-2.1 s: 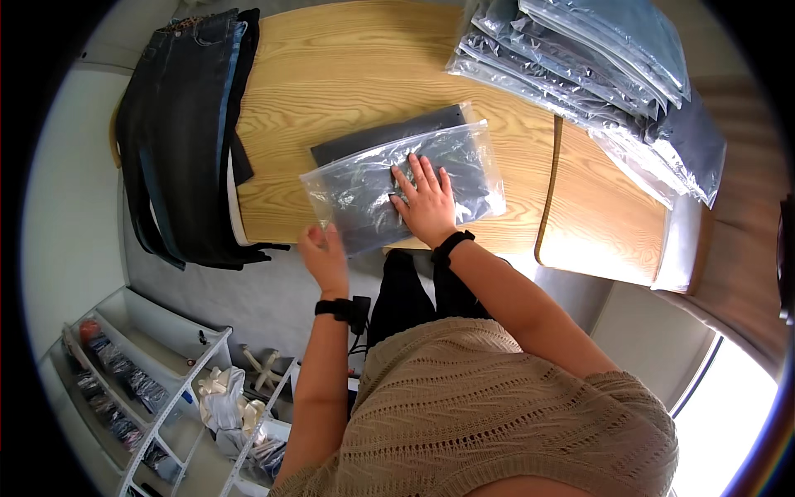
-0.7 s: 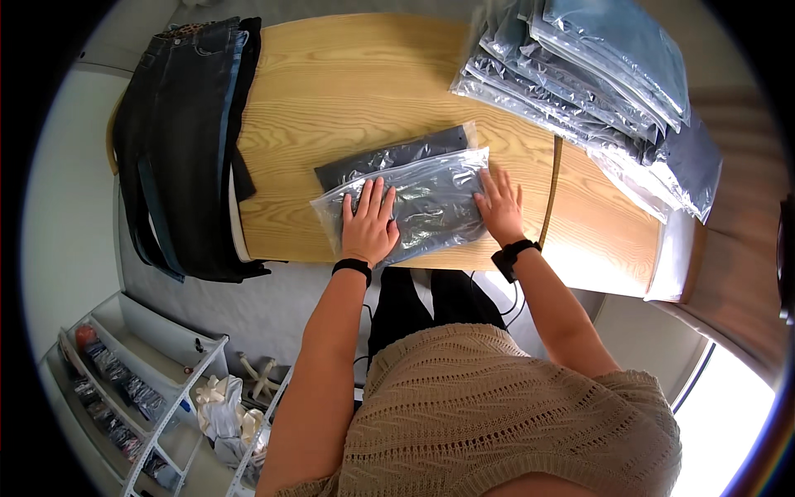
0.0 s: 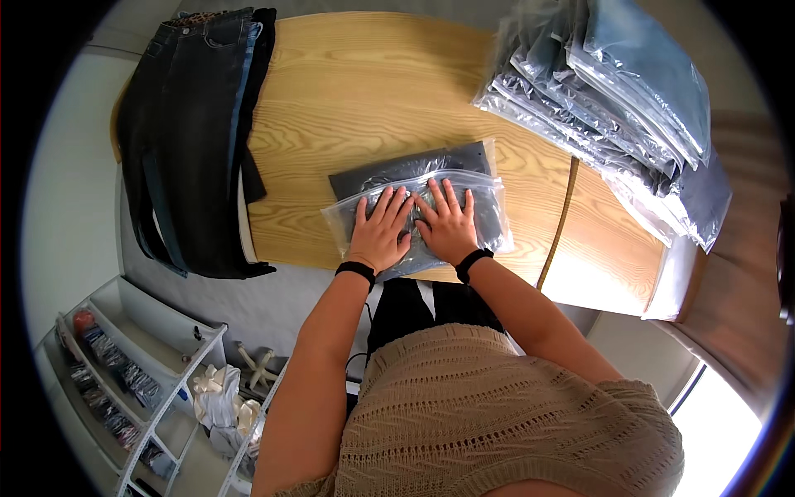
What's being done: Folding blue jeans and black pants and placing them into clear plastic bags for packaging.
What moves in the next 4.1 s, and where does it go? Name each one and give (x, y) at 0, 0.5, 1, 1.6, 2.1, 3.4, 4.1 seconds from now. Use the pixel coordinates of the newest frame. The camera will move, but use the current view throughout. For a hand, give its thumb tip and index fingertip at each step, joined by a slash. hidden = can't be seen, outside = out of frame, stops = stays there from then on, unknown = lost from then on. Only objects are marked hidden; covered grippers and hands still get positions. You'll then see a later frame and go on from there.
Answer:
folded black pants in clear plastic bag: (416, 206) (416, 207) (417, 206) (415, 208) (415, 205) (402, 195) (414, 210)
left hand: (406, 235)/(411, 200) (404, 233)/(410, 199) (408, 250)/(417, 220) (402, 249)/(406, 218) (377, 278)/(377, 255) (319, 224)/(304, 188) (344, 217)/(329, 226)
right hand: (419, 223)/(416, 195) (424, 220)/(427, 188) (455, 238)/(454, 210) (453, 235)/(452, 204) (491, 243)/(481, 229) (487, 206)/(503, 178) (488, 205)/(491, 199)

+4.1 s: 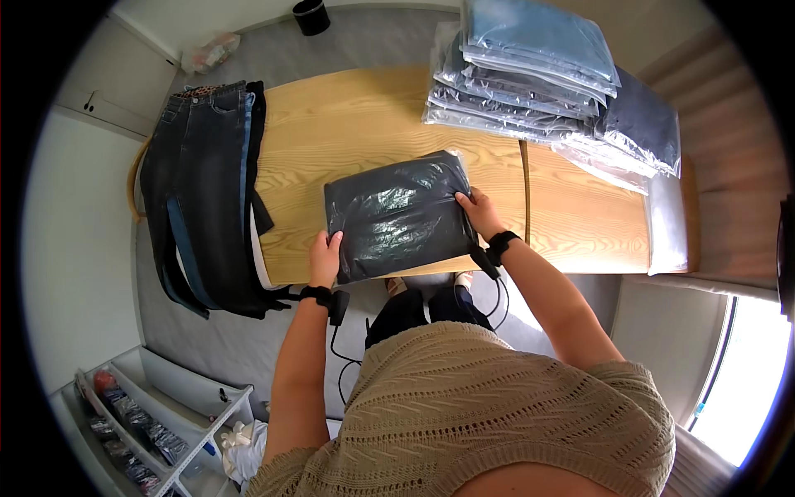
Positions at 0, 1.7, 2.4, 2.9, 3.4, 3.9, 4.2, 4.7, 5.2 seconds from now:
folded black pants in clear plastic bag: (397, 215) (403, 217) (403, 220) (413, 220) (453, 148) outside (527, 24) (543, 28) (543, 21)
left hand: (342, 231)/(331, 242) (359, 238)/(346, 210) (358, 241)/(350, 240) (362, 250)/(353, 238) (382, 199)/(374, 184) outside (481, 25)/(461, 14) (457, 13)/(433, 6) (314, 175)/(292, 161)
right hand: (457, 196)/(461, 194) (442, 219)/(460, 187) (455, 239)/(469, 232) (474, 235)/(475, 230) (548, 186)/(543, 161) (624, 50)/(626, 38) (593, 64)/(599, 56) (613, 64)/(620, 65) (616, 166)/(612, 152)

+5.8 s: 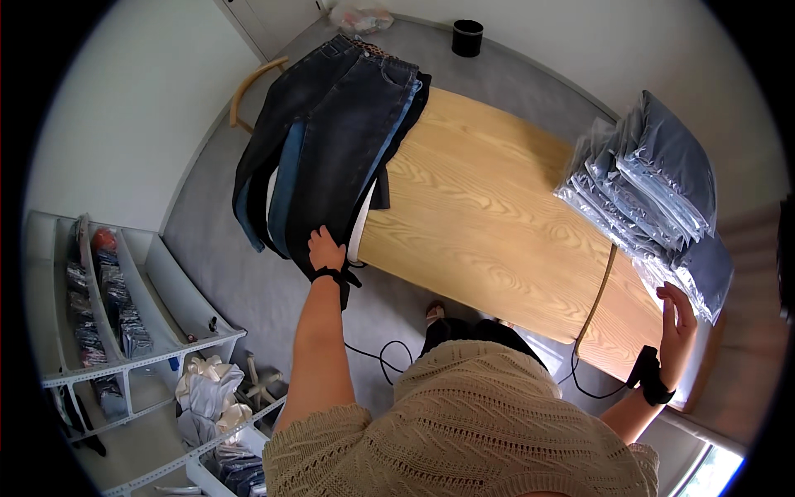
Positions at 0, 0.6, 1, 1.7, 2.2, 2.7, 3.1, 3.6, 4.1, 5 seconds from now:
black jeans with leopard-print waistband lining: (329, 143) (347, 139) (355, 182) (415, 238) (441, 245) (479, 278) (561, 366) (582, 383) (617, 364) (607, 383)
left hand: (340, 246)/(322, 228) (375, 222)/(377, 215) (483, 271)/(484, 268) (375, 158)/(354, 149) (388, 167)/(376, 160) (538, 270)/(537, 251) (605, 412)/(615, 392) (588, 389)/(591, 362) (633, 357)/(619, 356) (633, 422)/(657, 407)
right hand: (669, 300)/(667, 286) (523, 269)/(516, 264) (475, 278)/(478, 260) (536, 336)/(539, 334) (545, 353)/(544, 342) (585, 370)/(585, 359) (625, 390)/(643, 363) (653, 430)/(655, 412) (678, 409)/(673, 396) (641, 430)/(651, 406)

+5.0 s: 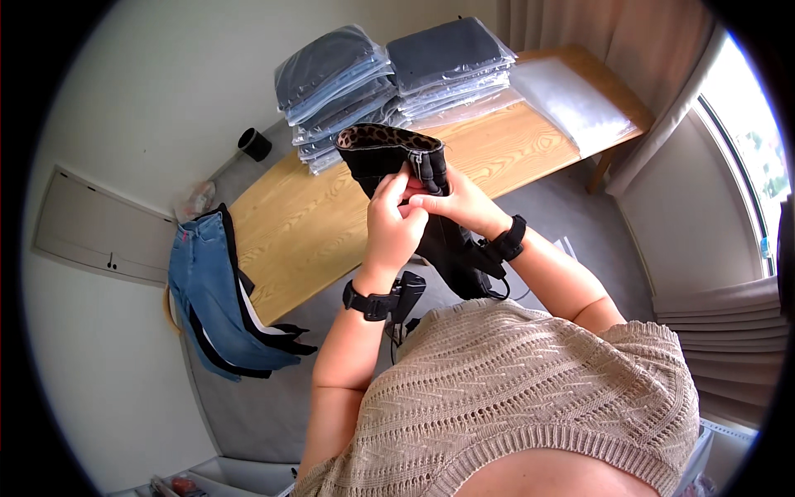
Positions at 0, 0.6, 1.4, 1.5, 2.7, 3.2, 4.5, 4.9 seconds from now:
black jeans with leopard-print waistband lining: (429, 211) (436, 230) (335, 190) (332, 189) (350, 233) (348, 219) (370, 224) (383, 219)
left hand: (420, 202)/(417, 164) (396, 207)/(385, 164) (200, 141)/(195, 105) (185, 144)/(180, 105) (240, 269)/(242, 272) (288, 263)/(283, 254) (326, 296)/(321, 281) (333, 301)/(328, 285)
right hand: (414, 195)/(409, 174) (421, 216)/(415, 193) (440, 244)/(435, 208) (438, 243)/(435, 206) (489, 174)/(496, 167) (478, 163)/(478, 163) (487, 161)/(490, 165) (490, 166)/(493, 169)

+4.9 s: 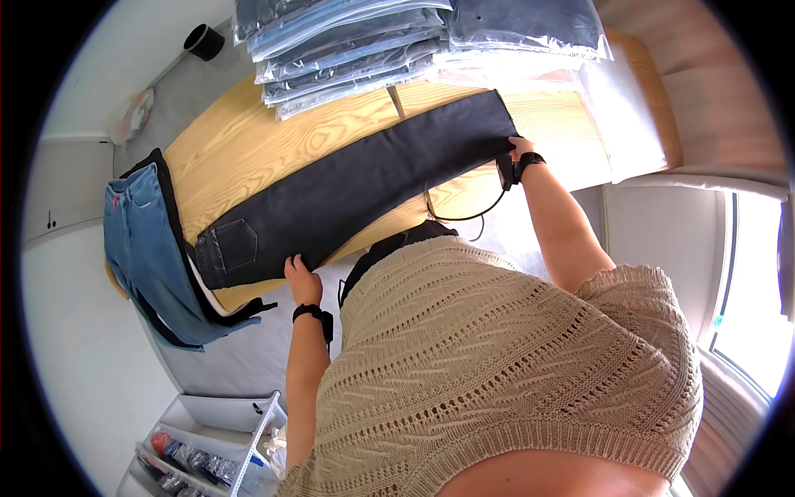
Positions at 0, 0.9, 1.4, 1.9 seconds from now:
black jeans with leopard-print waistband lining: (354, 190) (319, 207) (309, 214) (307, 215)
left hand: (300, 290)/(291, 272) (307, 282)/(303, 257) (300, 285)/(302, 264) (281, 270)/(283, 259)
right hand: (482, 135)/(485, 139) (417, 192)/(410, 181) (332, 271)/(313, 252) (338, 251)/(323, 238)

